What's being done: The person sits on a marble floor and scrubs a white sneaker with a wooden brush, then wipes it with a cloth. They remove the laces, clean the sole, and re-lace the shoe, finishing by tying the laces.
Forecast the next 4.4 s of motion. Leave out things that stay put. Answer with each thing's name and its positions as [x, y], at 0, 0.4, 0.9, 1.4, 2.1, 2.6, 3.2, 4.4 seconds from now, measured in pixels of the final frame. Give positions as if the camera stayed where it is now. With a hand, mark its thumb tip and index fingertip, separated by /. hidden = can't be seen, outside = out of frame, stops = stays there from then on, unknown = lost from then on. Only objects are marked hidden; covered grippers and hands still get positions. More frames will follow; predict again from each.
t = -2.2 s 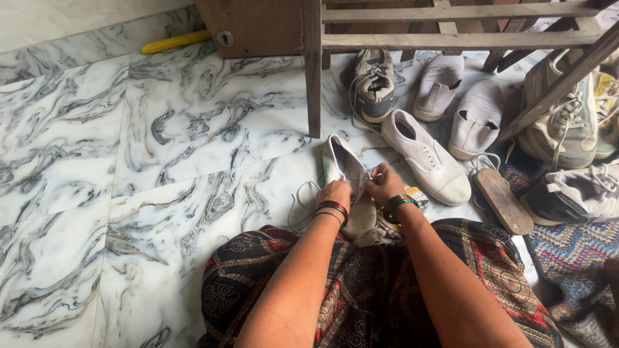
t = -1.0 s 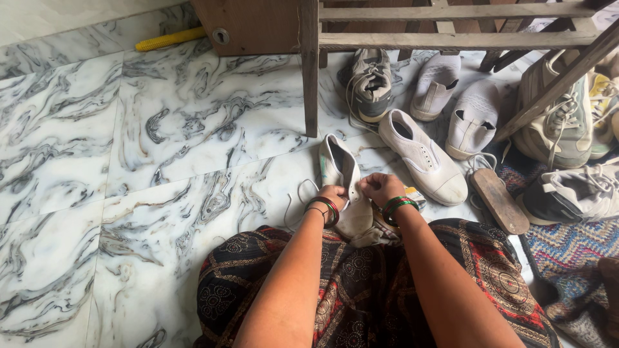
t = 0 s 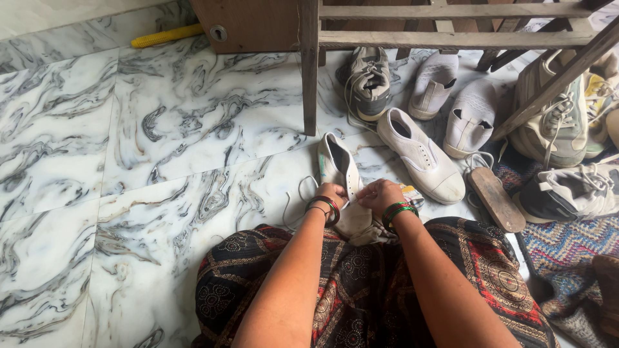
white canvas sneaker with green stain: [350, 186] [351, 185] [349, 184] [350, 184] [348, 185] [349, 185] [350, 189] [346, 198]
white shoelace: [301, 183] [301, 182] [300, 183] [301, 183] [301, 185] [303, 184] [374, 190] [353, 204]
left hand: [348, 201]/[348, 198] [349, 200]/[349, 198] [348, 199]/[344, 195] [350, 200]/[346, 196] [344, 202]/[344, 198] [351, 202]/[348, 199] [348, 198]/[348, 194] [300, 179]/[298, 183]
right hand: [361, 203]/[360, 197] [360, 203]/[360, 197] [360, 204]/[359, 197] [355, 204]/[362, 198] [353, 204]/[363, 202] [357, 207]/[364, 206] [390, 185]/[402, 180] [408, 158]/[409, 145]

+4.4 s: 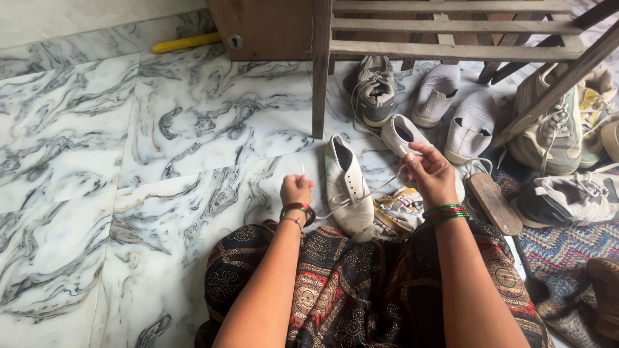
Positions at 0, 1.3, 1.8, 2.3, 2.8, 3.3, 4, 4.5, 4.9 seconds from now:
white shoelace: [356, 201] [370, 162] [371, 160] [369, 162] [379, 196] [356, 209] [367, 214] [361, 218] [359, 219]
left hand: [306, 177]/[303, 182] [380, 94]/[381, 92] [385, 83]/[382, 83] [382, 90]/[379, 91] [359, 137]/[357, 140] [326, 191]/[323, 192] [356, 199]/[346, 202] [343, 193]/[342, 169] [339, 191]/[342, 175]
right hand: [409, 157]/[410, 146] [393, 77]/[389, 78] [392, 78]/[389, 79] [389, 86]/[387, 83] [382, 139]/[380, 143] [371, 182]/[373, 178] [366, 185]/[369, 184] [364, 188]/[362, 185] [363, 190]/[361, 186]

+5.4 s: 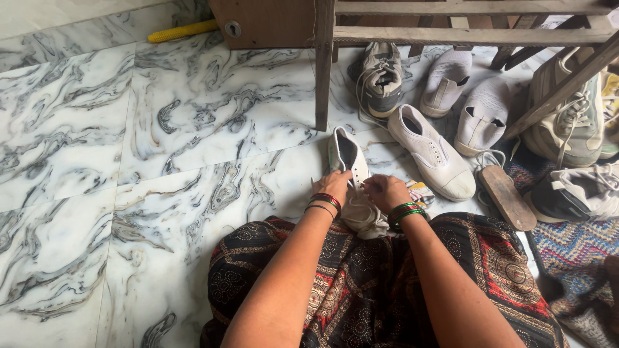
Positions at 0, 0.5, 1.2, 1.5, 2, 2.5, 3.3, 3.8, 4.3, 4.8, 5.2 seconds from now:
white canvas sneaker with green stain: [356, 180] [352, 181] [350, 180] [366, 167] [374, 164] [372, 170] [368, 173] stops
white shoelace: [366, 214] [362, 208] [347, 195] [359, 188] [363, 187] [360, 192] [314, 187] [358, 198] [347, 181] [348, 185] [356, 195]
left hand: [342, 187]/[349, 180] [349, 185]/[344, 184] [340, 185]/[338, 178] [352, 171]/[352, 163] [360, 168]/[361, 159] [363, 173]/[363, 165] [358, 186]/[350, 166] [344, 190]/[345, 171] [307, 157]/[308, 146] [317, 164]/[314, 156] [350, 191]/[352, 182]
right hand: [368, 187]/[366, 184] [362, 190]/[364, 186] [355, 191]/[358, 188] [364, 183]/[371, 181] [367, 182]/[375, 180] [367, 187]/[371, 183] [368, 187]/[365, 183] [378, 185]/[372, 179] [387, 184]/[375, 181] [383, 184]/[374, 180] [381, 186]/[375, 181]

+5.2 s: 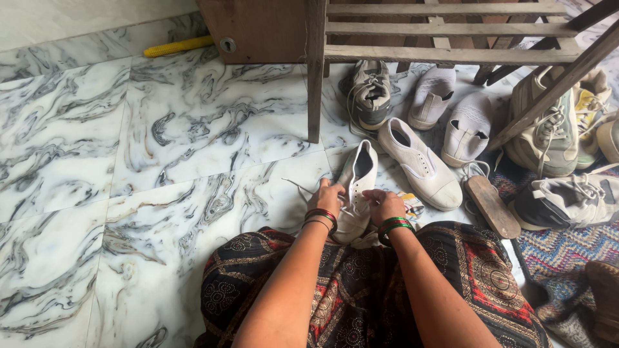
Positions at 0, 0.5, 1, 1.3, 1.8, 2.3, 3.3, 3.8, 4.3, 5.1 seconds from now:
white shoelace: [346, 207] [339, 194] [336, 192] [334, 193] [333, 193] [332, 191] [327, 206] [325, 206] [324, 204] [333, 209]
left hand: [340, 203]/[343, 195] [321, 188]/[322, 185] [295, 177]/[295, 173] [284, 178]/[284, 174] [287, 178]/[275, 174] [316, 203]/[302, 208] [274, 188]/[275, 186] [246, 193]/[247, 191] [244, 189]/[239, 185] [322, 189]/[323, 192]

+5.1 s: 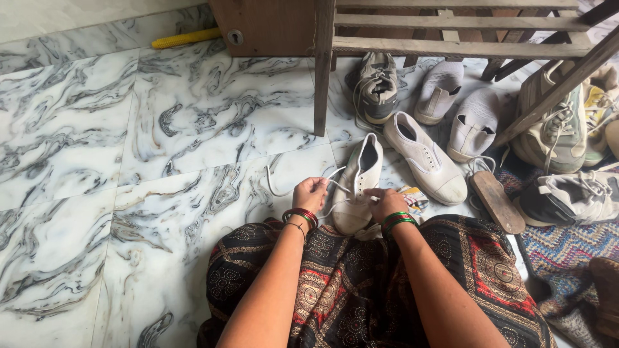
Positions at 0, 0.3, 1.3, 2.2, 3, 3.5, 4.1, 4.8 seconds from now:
white shoelace: [337, 202] [335, 199] [338, 202] [298, 191] stops
left hand: [326, 181]/[327, 184] [290, 171]/[288, 171] [337, 190]/[339, 187] [352, 194]/[355, 189] [343, 193]/[347, 186] [346, 189]/[345, 187] [339, 191]/[345, 187] [347, 193]/[347, 189]
right hand: [370, 202]/[366, 192] [367, 207]/[365, 194] [375, 192]/[370, 188] [366, 196]/[363, 188] [360, 193]/[357, 188] [357, 193]/[355, 188] [356, 192]/[349, 184] [362, 197]/[356, 185]

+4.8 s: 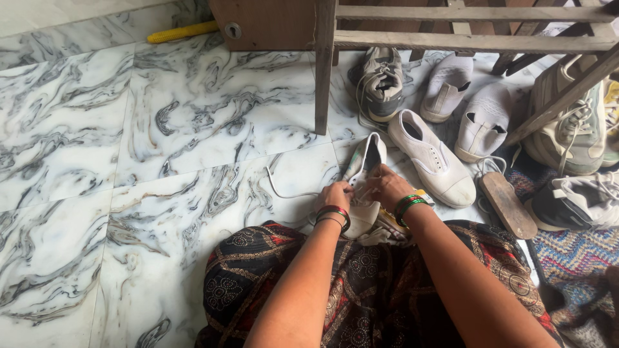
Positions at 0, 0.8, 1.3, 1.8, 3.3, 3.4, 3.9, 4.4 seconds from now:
right hand: [368, 200]/[362, 187] [367, 195]/[368, 187] [368, 195]/[368, 188] [369, 195]/[368, 187] [370, 192]/[366, 186] [369, 191]/[366, 183] [367, 190]/[377, 184] [372, 200]/[371, 193]

